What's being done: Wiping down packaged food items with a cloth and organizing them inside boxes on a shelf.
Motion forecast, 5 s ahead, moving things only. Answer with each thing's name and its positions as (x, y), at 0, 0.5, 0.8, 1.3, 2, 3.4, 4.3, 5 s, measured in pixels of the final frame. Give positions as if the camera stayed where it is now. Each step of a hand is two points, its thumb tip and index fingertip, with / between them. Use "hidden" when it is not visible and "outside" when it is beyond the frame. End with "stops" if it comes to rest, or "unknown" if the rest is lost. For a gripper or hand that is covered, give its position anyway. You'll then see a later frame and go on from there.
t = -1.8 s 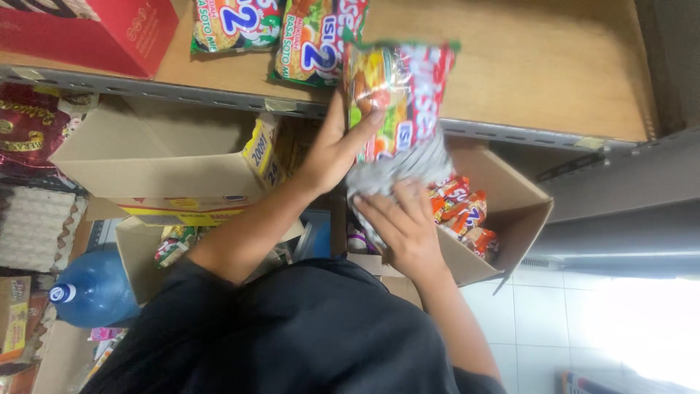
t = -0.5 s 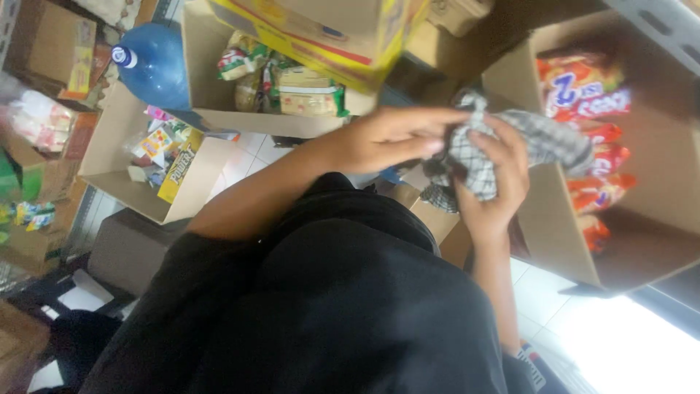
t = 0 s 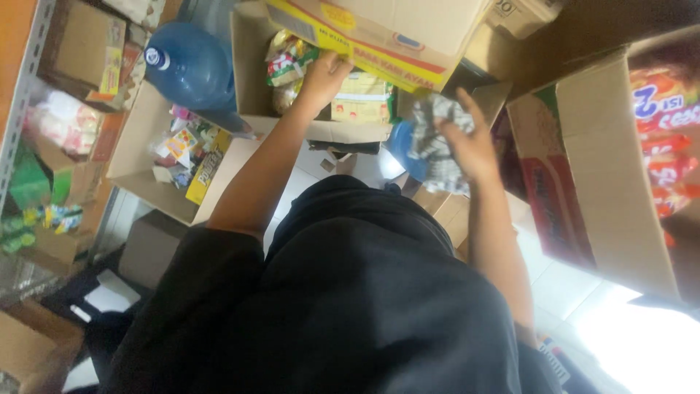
checkered cloth: (440, 142) (424, 127) (427, 133) (437, 101) (392, 105) (437, 126) (585, 183) (572, 201)
green Sukses noodle packet: (361, 98) (368, 105) (365, 101) (352, 87) (354, 81) (379, 145) (488, 103) (502, 165)
left hand: (352, 62)/(352, 56) (353, 143)/(362, 74) (346, 123)/(353, 74) (324, 96)/(358, 59) (319, 49)/(386, 58) (393, 88)/(455, 86) (478, 87)/(494, 52) (508, 86)/(577, 114)
right hand: (441, 128)/(459, 92) (427, 112)/(447, 80) (432, 117)/(449, 89) (425, 113)/(457, 79) (352, 159)/(371, 121) (383, 182)/(417, 141) (561, 208)/(593, 201) (526, 242)/(540, 199)

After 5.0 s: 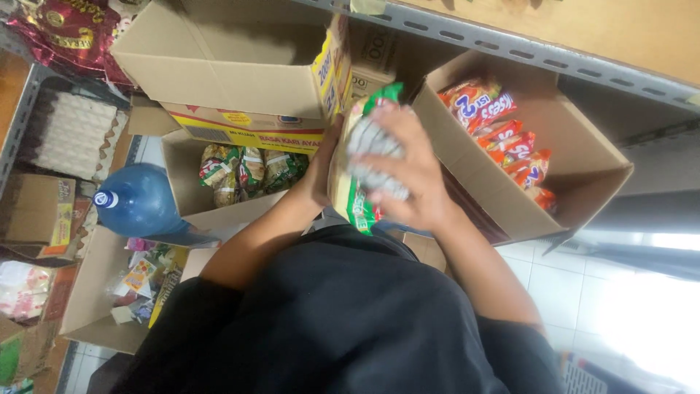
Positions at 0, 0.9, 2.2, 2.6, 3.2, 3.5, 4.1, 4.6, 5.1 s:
checkered cloth: (377, 153) (432, 117) (493, 159) (326, 165) (341, 166) (335, 167) (333, 158) (379, 166) (379, 149)
green Sukses noodle packet: (359, 162) (372, 146) hidden hidden hidden hidden hidden hidden hidden
green Sukses noodle packet: (218, 166) (218, 166) (218, 166) (218, 166) (226, 160) (211, 160) (290, 183) (337, 185) (331, 171)
left hand: (332, 111)/(383, 113) (371, 153)/(373, 115) (447, 94)/(457, 18) (315, 176)/(329, 165) (229, 175)/(220, 143) (210, 174)/(196, 143) (257, 171)/(267, 163) (302, 182)/(303, 176) (290, 158)/(317, 156)
right hand: (368, 192)/(360, 159) (398, 157)/(433, 92) (502, 183)/(531, 138) (320, 181)/(308, 145) (341, 173)/(341, 146) (333, 175)/(334, 145) (321, 174)/(333, 154) (367, 186)/(374, 166) (369, 171)/(382, 149)

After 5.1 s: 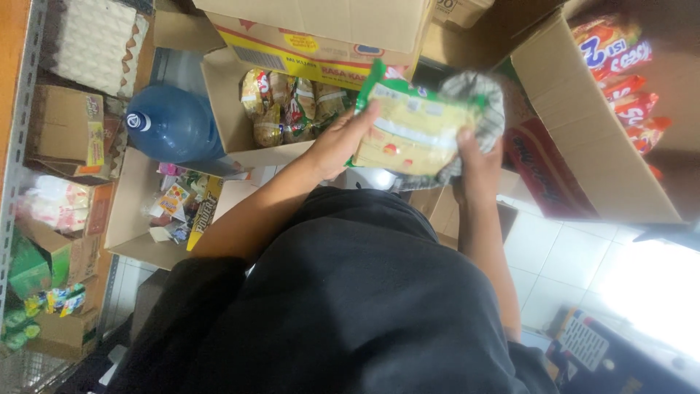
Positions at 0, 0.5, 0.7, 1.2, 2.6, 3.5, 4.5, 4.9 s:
checkered cloth: (478, 107) (435, 76) (407, 97) (472, 83) (488, 112) (573, 145) (472, 127) (407, 132)
green Sukses noodle packet: (418, 129) (393, 119) (380, 102) (427, 127) (418, 109) outside hidden hidden
left hand: (375, 110)/(400, 108) (371, 116)/(391, 95) (377, 125)/(391, 98) (368, 86)/(399, 79) (362, 89)/(409, 83) outside (321, 105)/(299, 82) (303, 114)/(280, 86)
right hand: (464, 134)/(476, 105) (407, 110)/(440, 64) (387, 120)/(438, 68) (478, 128)/(463, 94) (454, 151)/(477, 93) (563, 167)/(585, 126) (465, 149)/(481, 103) (393, 151)/(409, 103)

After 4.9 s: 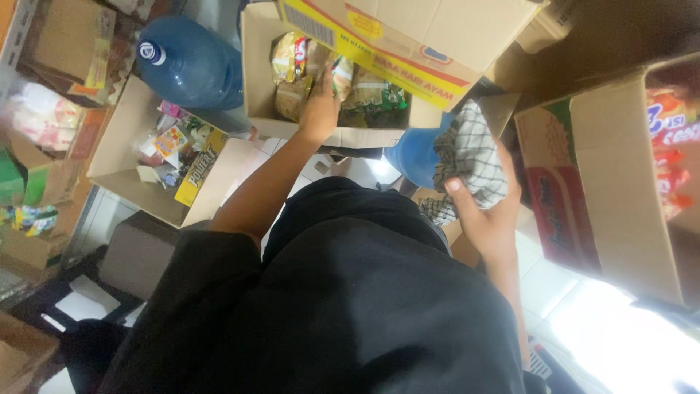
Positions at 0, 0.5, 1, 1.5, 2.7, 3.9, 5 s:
checkered cloth: (468, 162) (467, 148) (472, 149) (579, 134) (489, 163) (456, 147) (648, 221)
green Sukses noodle packet: (339, 79) (327, 102) (409, 160) (491, 177) (497, 122) (495, 122) hidden
left hand: (339, 94)/(324, 59) (309, 98)/(321, 83) (374, 126)/(399, 106) (440, 123)/(474, 101) (420, 50)/(463, 9) (427, 96)/(462, 94) outside
right hand: (448, 178)/(478, 133) (445, 161)/(474, 127) (450, 143)/(463, 127) (545, 133)/(580, 116) (518, 147)/(515, 104) (424, 173)/(455, 133) (630, 226)/outside

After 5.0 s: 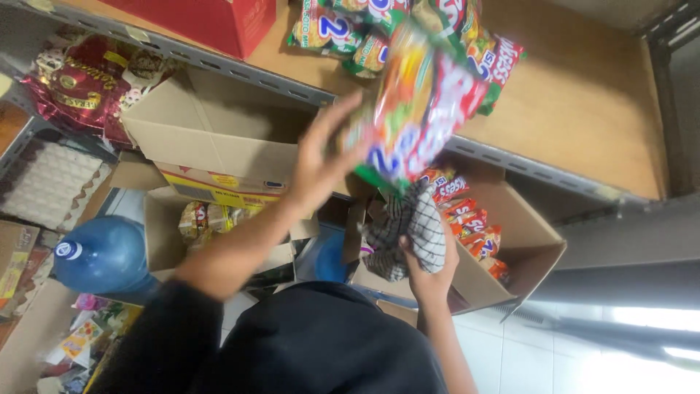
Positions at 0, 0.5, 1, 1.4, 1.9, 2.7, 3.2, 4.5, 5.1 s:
checkered cloth: (410, 232) (430, 238) (387, 231) (327, 231) (312, 237) (205, 243) (281, 203) (304, 215) (285, 211)
green Sukses noodle packet: hidden (267, 224) (267, 224) (269, 226) (273, 225) (227, 216) (260, 231) (272, 221) (280, 226)
right hand: (403, 239)/(432, 211) (425, 247)/(447, 224) (379, 244)/(401, 215) (321, 246)/(338, 215) (305, 249)/(319, 221) (214, 268)/(196, 233) (266, 209)/(282, 180) (274, 235)/(283, 213) (262, 214)/(262, 177)

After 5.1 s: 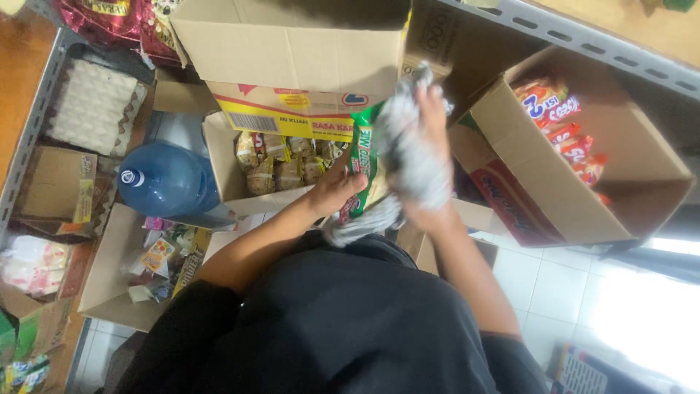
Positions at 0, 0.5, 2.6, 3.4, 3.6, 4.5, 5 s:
checkered cloth: (413, 153) (402, 175) (543, 186) (410, 177) (402, 181) (341, 137) (425, 145)
green Sukses noodle packet: (369, 162) (369, 113) hidden hidden hidden hidden hidden
green Sukses noodle packet: hidden hidden (490, 129) (342, 148) (329, 150) (328, 171) (363, 137)
left hand: (363, 175)/(374, 141) (351, 127)/(374, 91) (673, 75)/(678, 64) (347, 141)/(338, 139) (323, 149)/(324, 153) (325, 183)/(335, 174) (321, 153)/(342, 142)
right hand: (381, 155)/(391, 112) (355, 205)/(407, 138) (532, 190)/(545, 166) (406, 190)/(406, 161) (399, 194)/(401, 164) (326, 145)/(345, 89) (395, 167)/(425, 124)

